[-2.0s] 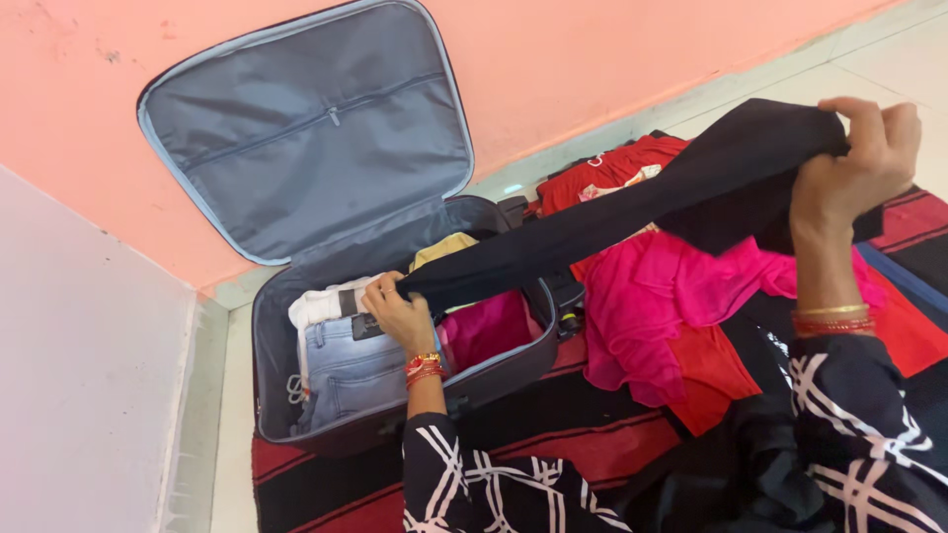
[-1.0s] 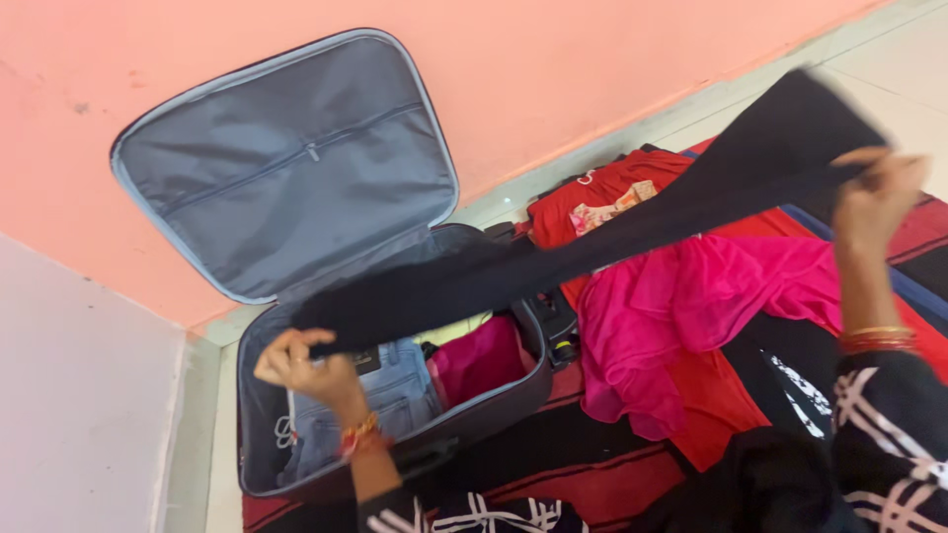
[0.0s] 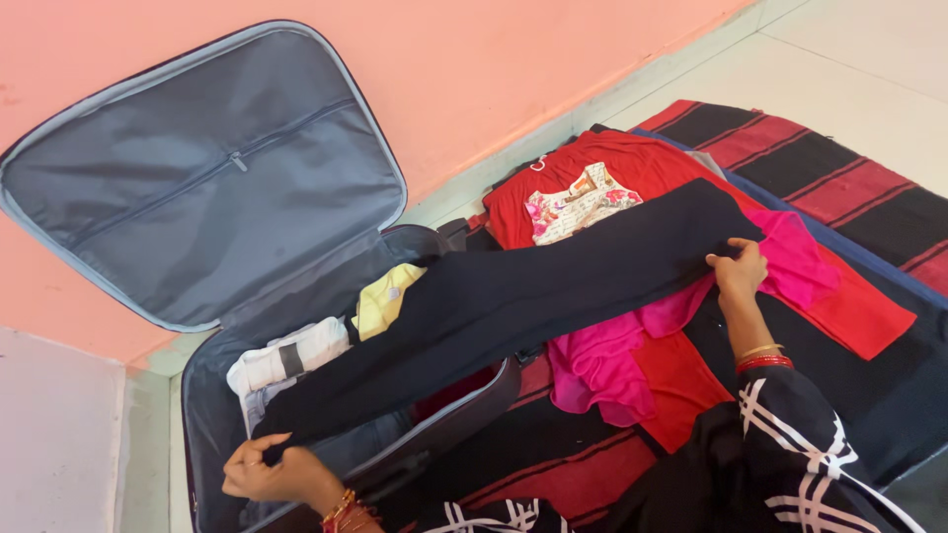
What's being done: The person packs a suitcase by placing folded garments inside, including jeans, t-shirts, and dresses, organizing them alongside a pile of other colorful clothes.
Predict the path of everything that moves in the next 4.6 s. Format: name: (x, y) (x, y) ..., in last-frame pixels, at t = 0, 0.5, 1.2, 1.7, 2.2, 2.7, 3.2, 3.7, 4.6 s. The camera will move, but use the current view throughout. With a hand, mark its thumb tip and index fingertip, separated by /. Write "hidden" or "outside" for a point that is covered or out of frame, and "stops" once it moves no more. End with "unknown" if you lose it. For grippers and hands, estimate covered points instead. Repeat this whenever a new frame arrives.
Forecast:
black leggings: (533, 293) (531, 296) (535, 292) (531, 295) (528, 299) (462, 324) (451, 332) (454, 329) (455, 324)
right hand: (708, 259)/(734, 241) (702, 256)/(732, 233) (707, 258)/(727, 245) (709, 248)/(755, 251) (714, 235)/(732, 235) (576, 293)/(566, 285) (568, 319)/(552, 305) (622, 303)/(591, 278) (609, 285)/(610, 259)

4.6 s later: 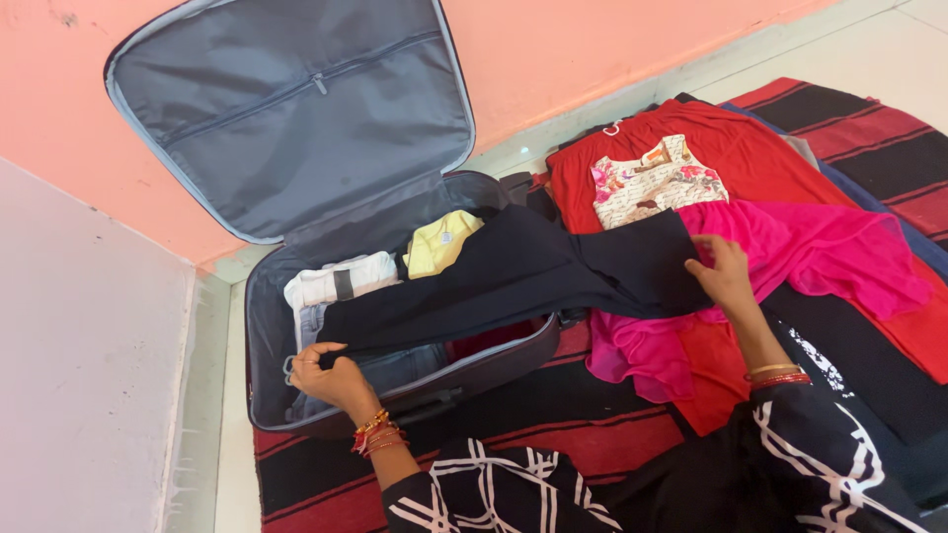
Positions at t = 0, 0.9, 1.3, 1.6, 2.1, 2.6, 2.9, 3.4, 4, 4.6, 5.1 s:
black leggings: (515, 278) (651, 261) (751, 252) (761, 241) (778, 244) (720, 228) (691, 219) (703, 225) (688, 220) stops
left hand: (342, 366)/(343, 349) (378, 233)/(381, 216) (522, 142)/(528, 128) (537, 222)/(545, 227) (553, 230)/(564, 237) stops
right hand: (681, 265)/(688, 237) (923, 249)/(917, 200) outside outside outside (861, 242)/(879, 224) (722, 272)/(704, 242) (864, 217)/(882, 200) (715, 265)/(703, 233) (731, 256)/(780, 223) (783, 258)/(802, 263)

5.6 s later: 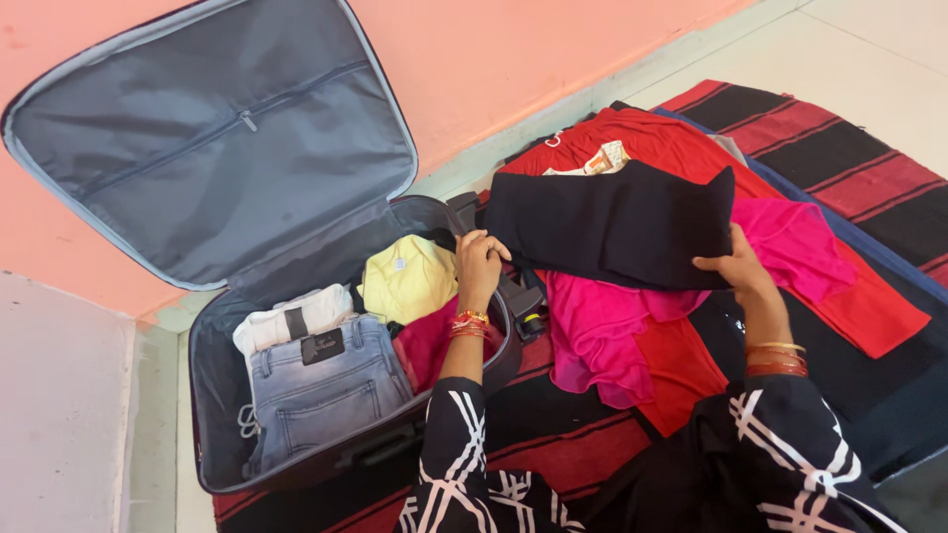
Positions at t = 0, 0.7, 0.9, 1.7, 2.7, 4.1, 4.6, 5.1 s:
black leggings: (615, 227) (653, 231) (650, 234) (582, 218) (573, 225) (570, 228) (578, 232) (580, 220)
right hand: (696, 258)/(712, 218) (771, 251)/(792, 217) (759, 242)/(784, 208) (535, 248)/(523, 221) (522, 274)/(512, 244) (563, 267)/(581, 226) (514, 279)/(505, 244) (508, 254)/(504, 210)

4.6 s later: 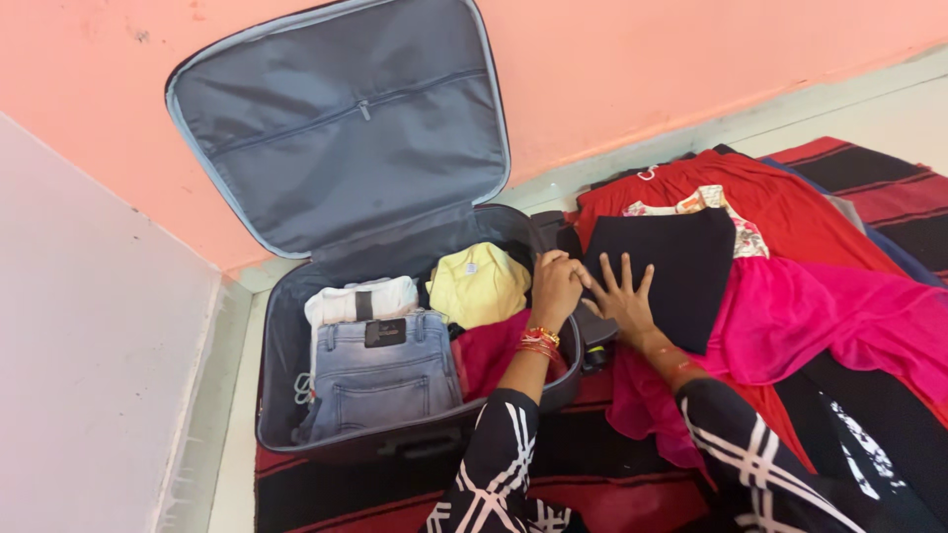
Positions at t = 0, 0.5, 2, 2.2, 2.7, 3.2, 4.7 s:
black leggings: (664, 269) (667, 257) (655, 270) (654, 270) (650, 267) (661, 267) (543, 378)
left hand: (576, 273)/(584, 282) (579, 275)/(585, 284) (568, 270)/(577, 280) (568, 270)/(577, 281) (570, 273)/(580, 284) (581, 274)/(582, 248) (528, 407)/(558, 379)
right hand: (584, 303)/(582, 267) (581, 277)/(585, 233) (688, 323)/(712, 299) (690, 314)/(712, 292) (680, 308)/(705, 273) (690, 300)/(697, 266) (594, 354)/(593, 285)

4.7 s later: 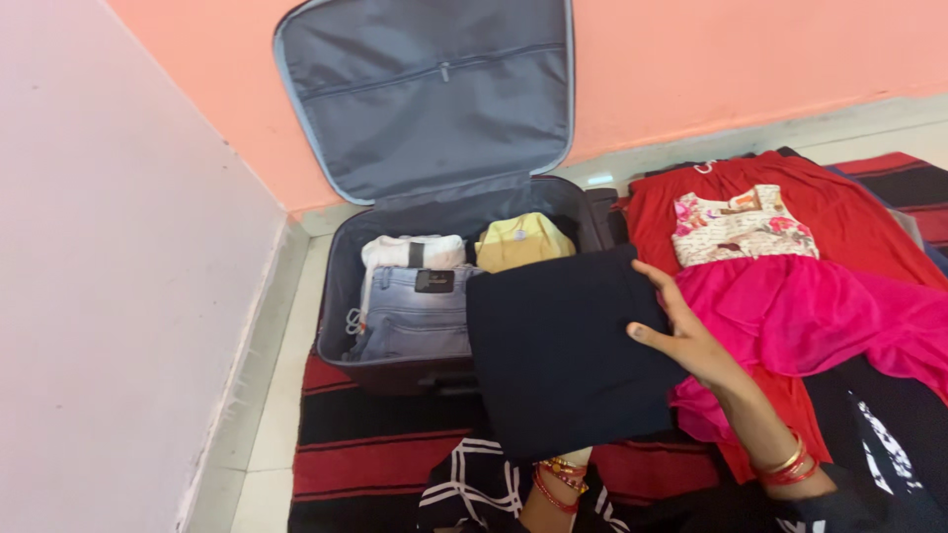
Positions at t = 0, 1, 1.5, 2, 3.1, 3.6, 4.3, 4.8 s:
black leggings: (570, 349) (560, 368) (529, 263) (529, 288) (542, 295) stops
left hand: (550, 378)/(583, 358) (507, 366)/(460, 326) (490, 286)/(474, 240) (492, 319)/(489, 275) (511, 349)/(514, 271) (514, 352)/(506, 274) (527, 318)/(522, 274) (512, 348)/(513, 269)
right hand: (626, 329)/(634, 265) (639, 343)/(644, 281) (597, 276)/(598, 227) (584, 302)/(565, 256) (574, 326)/(559, 283) (590, 333)/(580, 266) (566, 337)/(544, 281) (576, 348)/(551, 282)

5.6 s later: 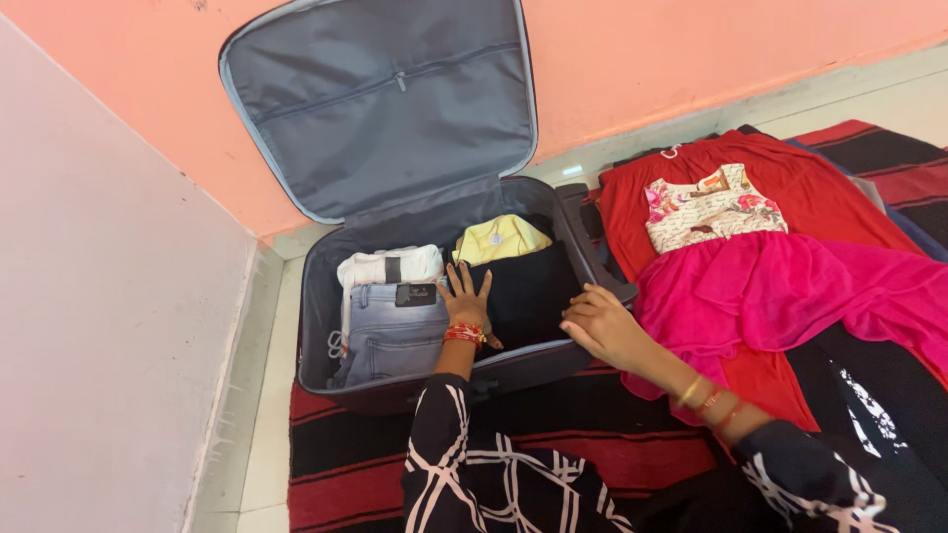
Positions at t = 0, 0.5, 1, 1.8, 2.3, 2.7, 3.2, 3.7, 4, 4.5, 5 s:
pink dress with floral bodice: (742, 271) (742, 271) (742, 271) (742, 271) (742, 271) (742, 271) (742, 271) (753, 276) (754, 280) (754, 286) (749, 291)
left hand: (494, 347)/(488, 270) (542, 330)/(529, 271) (562, 338)/(554, 264) (553, 327)/(553, 267) (558, 286)/(563, 280) (574, 258)/(580, 253) (671, 331)/(666, 293) (671, 340)/(666, 321) (677, 368)/(673, 351) (645, 375)/(646, 373) (642, 364)/(640, 348)
right hand: (566, 328)/(563, 322) (593, 368)/(576, 322) (595, 363)/(575, 328) (595, 370)/(574, 330) (671, 321)/(664, 291) (698, 335)/(698, 297) (693, 349)/(688, 311) (691, 348)/(689, 310) (694, 342)/(698, 316) (697, 339)/(684, 303) (684, 350)/(685, 335)

